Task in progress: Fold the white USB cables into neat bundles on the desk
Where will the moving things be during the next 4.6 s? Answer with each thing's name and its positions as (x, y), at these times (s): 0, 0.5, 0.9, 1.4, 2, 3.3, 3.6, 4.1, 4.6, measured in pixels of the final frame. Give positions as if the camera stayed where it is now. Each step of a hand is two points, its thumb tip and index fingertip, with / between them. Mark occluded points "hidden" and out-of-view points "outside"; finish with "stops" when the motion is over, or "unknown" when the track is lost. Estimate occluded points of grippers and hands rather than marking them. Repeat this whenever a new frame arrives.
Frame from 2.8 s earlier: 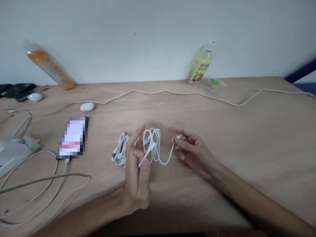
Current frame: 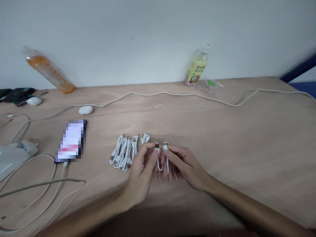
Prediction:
white USB cable: (162, 158) (163, 158) (160, 158) (162, 162) (162, 163) (164, 164) (167, 163) (165, 162) (167, 159)
left hand: (162, 148)/(160, 154) (160, 148)/(160, 152) (151, 146)/(153, 148) (157, 150)/(159, 154) (157, 149)/(159, 153) (157, 149)/(162, 151) (162, 151)/(162, 150) (165, 150)/(164, 150) (163, 153)/(164, 149)
right hand: (162, 149)/(163, 165) (168, 153)/(158, 172) (165, 154)/(150, 159) (164, 146)/(165, 166) (163, 150)/(163, 173) (165, 151)/(162, 171) (164, 152)/(164, 162) (168, 142)/(163, 153) (167, 146)/(167, 158)

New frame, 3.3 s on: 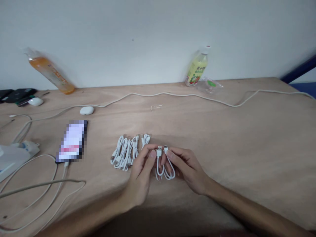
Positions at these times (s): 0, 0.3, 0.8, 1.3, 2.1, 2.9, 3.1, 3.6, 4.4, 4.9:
left hand: (157, 149)/(163, 151) (162, 151)/(163, 150) (165, 151)/(164, 151) (163, 154)/(165, 149) stops
right hand: (166, 151)/(162, 171) (164, 152)/(164, 163) (168, 143)/(164, 153) (168, 146)/(168, 158) (164, 149)/(168, 161) (162, 152)/(165, 163) (161, 152)/(165, 164) (161, 157)/(165, 169) (161, 160)/(172, 171) (161, 160)/(170, 169)

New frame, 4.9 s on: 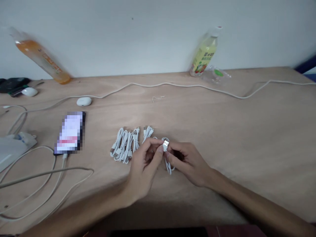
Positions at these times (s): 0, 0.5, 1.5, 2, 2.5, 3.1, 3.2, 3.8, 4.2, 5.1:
white USB cable: (167, 158) (167, 158) (170, 161) (167, 158) (165, 156) (176, 161) (177, 159) (166, 158) (169, 155) (167, 152)
left hand: (163, 146)/(166, 147) (163, 147)/(167, 149) (163, 143)/(163, 147) (161, 141)/(160, 143) (143, 128)/(142, 129) (173, 147)/(166, 132) (169, 144)/(162, 127) (165, 143)/(163, 135) (168, 146)/(162, 130) (149, 138)/(156, 131)
right hand: (163, 153)/(172, 162) (162, 152)/(167, 163) (169, 151)/(165, 165) (168, 153)/(175, 169) (175, 146)/(177, 163) (179, 139)/(176, 155) (181, 136)/(176, 151) (165, 155)/(162, 165) (176, 137)/(172, 150) (177, 139)/(171, 156)

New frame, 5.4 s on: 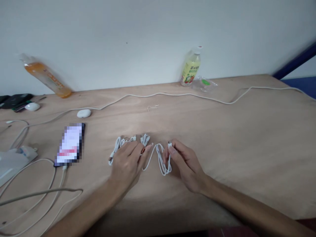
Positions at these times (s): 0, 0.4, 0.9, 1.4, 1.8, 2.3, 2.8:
white USB cable: (160, 159) (166, 162) (166, 159) (167, 163) (167, 160) (167, 167) (177, 168)
left hand: (148, 147)/(146, 157) (156, 147)/(159, 164) (162, 154)/(166, 146) (159, 158)/(170, 152) (132, 153)/(151, 159) (142, 156)/(159, 165) (172, 172)/(172, 187)
right hand: (167, 146)/(165, 162) (168, 147)/(167, 163) (171, 143)/(170, 157) (171, 142)/(161, 146) (180, 137)/(171, 149) (179, 136)/(174, 151) (184, 134)/(177, 152)

